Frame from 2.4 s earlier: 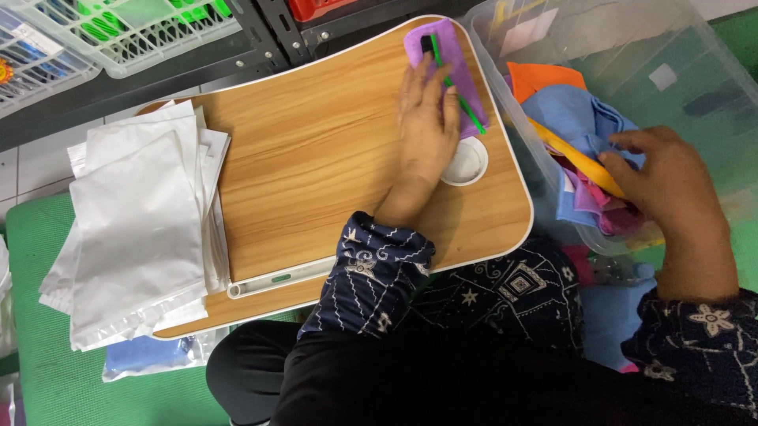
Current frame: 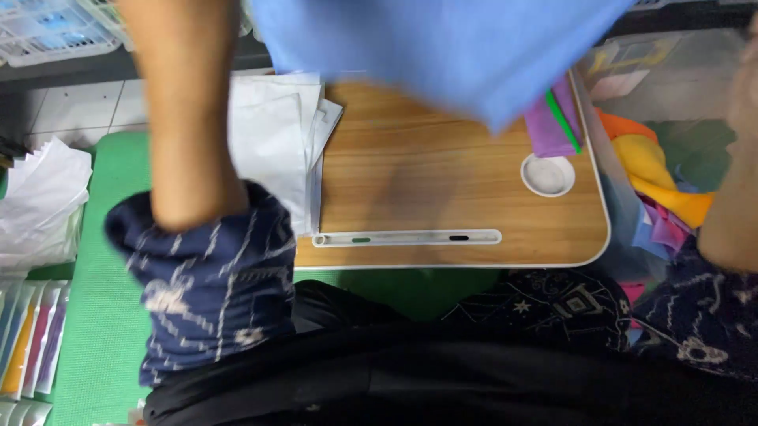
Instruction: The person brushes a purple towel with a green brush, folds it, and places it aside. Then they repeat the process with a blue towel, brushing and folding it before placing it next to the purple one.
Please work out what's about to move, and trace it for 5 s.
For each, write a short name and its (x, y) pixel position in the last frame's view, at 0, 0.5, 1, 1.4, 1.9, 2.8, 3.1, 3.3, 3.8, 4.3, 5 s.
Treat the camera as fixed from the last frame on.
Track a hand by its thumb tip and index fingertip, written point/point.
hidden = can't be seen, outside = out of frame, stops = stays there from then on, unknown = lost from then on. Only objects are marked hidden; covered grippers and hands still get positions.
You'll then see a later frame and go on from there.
blue towel: hidden (429, 138) (432, 143) (433, 143) (444, 154) (447, 155) (444, 159) stops
green brush: (561, 118) (561, 118) (558, 103) (577, 97) (602, 116) (427, 243) (590, 233) (457, 248) (606, 242) (489, 231) (475, 218)
folded purple towel: (551, 116) (551, 116) (551, 116) (547, 103) (572, 124) (557, 138) stops

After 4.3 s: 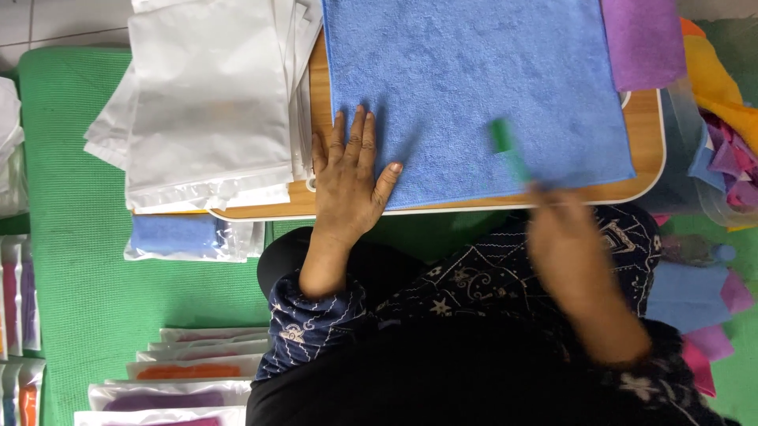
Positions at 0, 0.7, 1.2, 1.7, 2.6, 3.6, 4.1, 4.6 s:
blue towel: (474, 73) (474, 77) (475, 76) (471, 78) (479, 77) (470, 89) stops
green brush: (515, 163) (501, 148) (421, 174) (608, 115) (519, 115) (539, 106) (418, 145) (516, 75)
left hand: (400, 165)/(371, 114) (400, 166)/(371, 114) (402, 162)/(370, 114) (403, 164)/(370, 114) (404, 167)/(375, 114) (408, 125)/(382, 74) (405, 123)/(379, 73) (404, 121)/(375, 71)
right hand: (539, 222)/(540, 194) (526, 205)/(518, 180) (469, 222)/(450, 195) (614, 175)/(612, 140) (556, 168)/(542, 142) (551, 140)/(550, 144) (465, 187)/(436, 150) (531, 146)/(520, 98)

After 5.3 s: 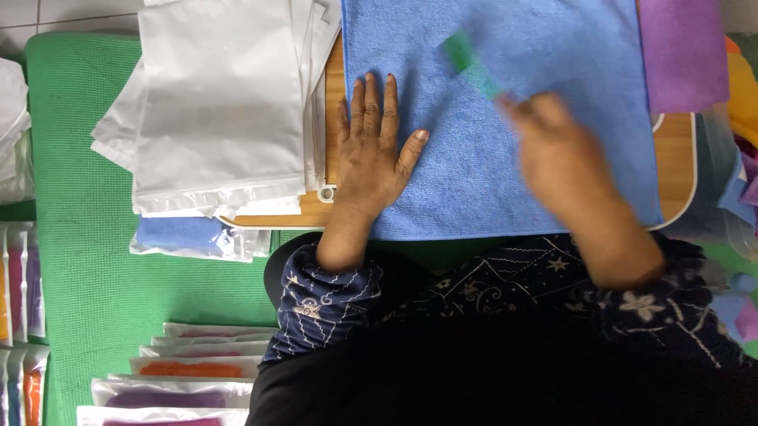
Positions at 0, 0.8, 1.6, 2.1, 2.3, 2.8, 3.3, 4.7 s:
blue towel: (497, 101) (490, 101) (492, 101) (499, 101) (501, 103) (505, 104) (467, 113) (497, 116)
green brush: (480, 76) (459, 13) (504, 25) (467, 114) (625, 86) (547, 146) (500, 165) (529, 183)
left hand: (424, 134)/(391, 80) (423, 135)/(389, 79) (426, 137)/(400, 81) (427, 138)/(401, 83) (430, 139)/(406, 83) (429, 136)/(405, 83) (435, 167)/(411, 110) (438, 172)/(411, 121)
right hand: (513, 121)/(512, 107) (512, 55)/(472, 22) (548, 83)/(523, 38) (518, 166)/(493, 123) (633, 150)/(624, 110) (565, 213)/(559, 170) (536, 234)/(521, 204) (577, 243)/(557, 218)

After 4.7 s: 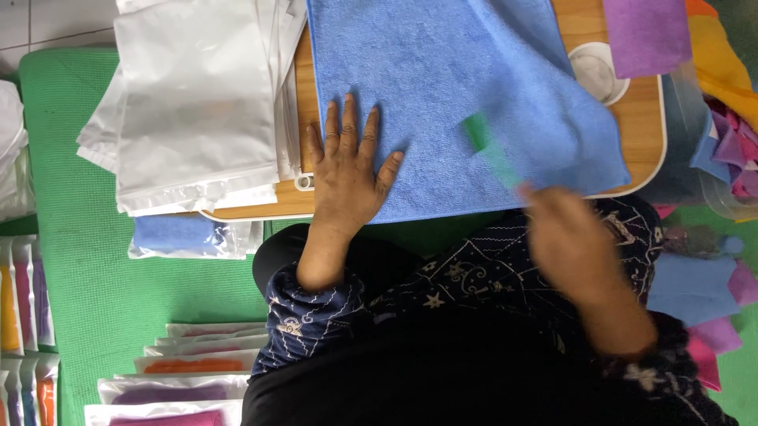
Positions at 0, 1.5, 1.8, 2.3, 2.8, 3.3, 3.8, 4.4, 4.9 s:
blue towel: (456, 95) (507, 65) (478, 74) (468, 73) (458, 76) (454, 78) (455, 79) (456, 80) (456, 72)
green brush: (497, 160) (571, 151) (615, 147) (457, 152) (433, 187) (601, 140) (596, 124) (516, 115) (591, 135)
left hand: (404, 154)/(376, 107) outside (483, 45)/outside (380, 137)/(359, 96) (377, 139)/(357, 95) (378, 139)/(357, 96) (376, 140)/(357, 96) (374, 140)/(356, 96) (378, 152)/(367, 110)
right hand: (548, 215)/(525, 192) (609, 201)/(605, 179) (639, 202)/(636, 182) (505, 208)/(480, 177) (485, 229)/(473, 216) (615, 214)/(607, 173) (609, 193)/(605, 155) (543, 185)/(533, 145) (589, 198)/(591, 174)

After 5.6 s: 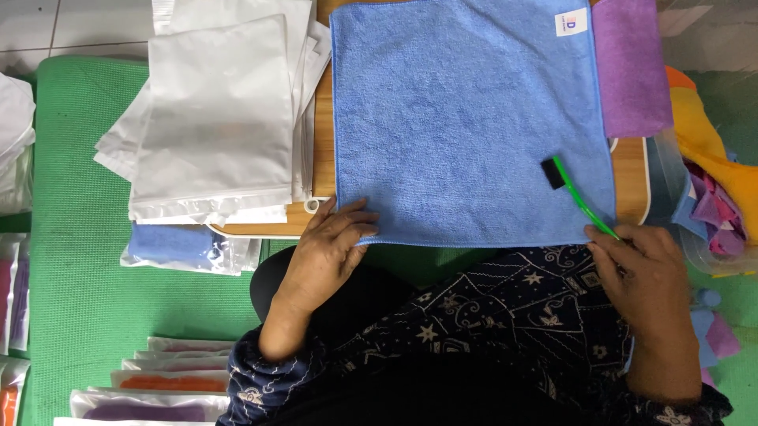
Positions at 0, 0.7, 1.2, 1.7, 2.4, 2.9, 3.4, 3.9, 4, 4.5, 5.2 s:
blue towel: (470, 123) (468, 119) (465, 126) (462, 134) (467, 115) (453, 109) outside (448, 100) (445, 100) (449, 104) (450, 106)
green brush: (577, 198) (587, 191) (600, 193) (677, 50) (543, 3) (564, 17) (567, 26) (571, 35) (553, 55) (440, 170) (528, 129)
left hand: (372, 242)/(375, 234) (364, 231)/(371, 221) (356, 238)/(364, 226) (330, 129)/(333, 119) (335, 74)/(345, 71) (325, 62)/(335, 51) (296, 72)/(315, 66) (399, 222)/(399, 210) (397, 219)/(401, 214) (415, 177)/(392, 141) (411, 188)/(369, 138)
right hand: (591, 246)/(588, 229) (607, 234)/(593, 223) (621, 245)/(608, 235) (685, 131)/(663, 122) (564, 53)/(558, 51) (584, 52)/(586, 41) unknown

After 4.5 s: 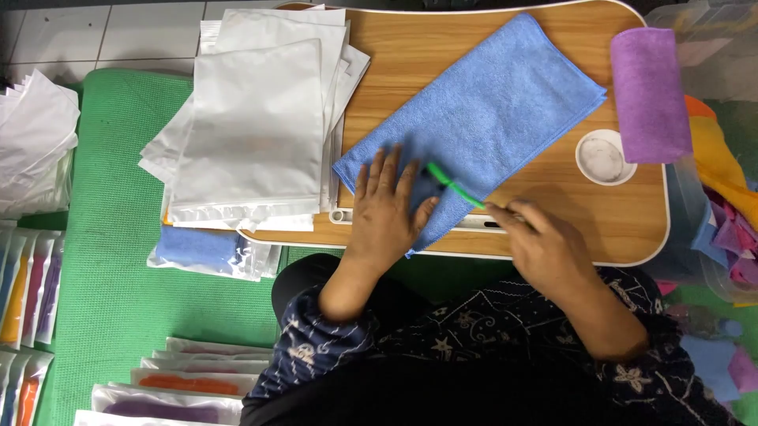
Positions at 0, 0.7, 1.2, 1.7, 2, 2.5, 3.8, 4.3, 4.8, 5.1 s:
green brush: (459, 191) (546, 155) (493, 144) (431, 155) (565, 59) (565, 52) (491, 205) (524, 176) (585, 125) (469, 185)
left hand: (436, 197)/(415, 163) (432, 207)/(392, 159) (432, 209)/(387, 155) (432, 208)/(381, 156) (432, 207)/(381, 155) (435, 209)/(379, 155) (445, 227)/(386, 157) stops
right hand: (519, 224)/(496, 206) (573, 211)/(565, 182) (543, 195)/(518, 160) (489, 186)/(461, 162) (587, 100)/(570, 76) (589, 93)/(569, 67) (553, 245)/(534, 223) (567, 226)/(550, 205) (617, 182)/(598, 155) (528, 220)/(504, 200)

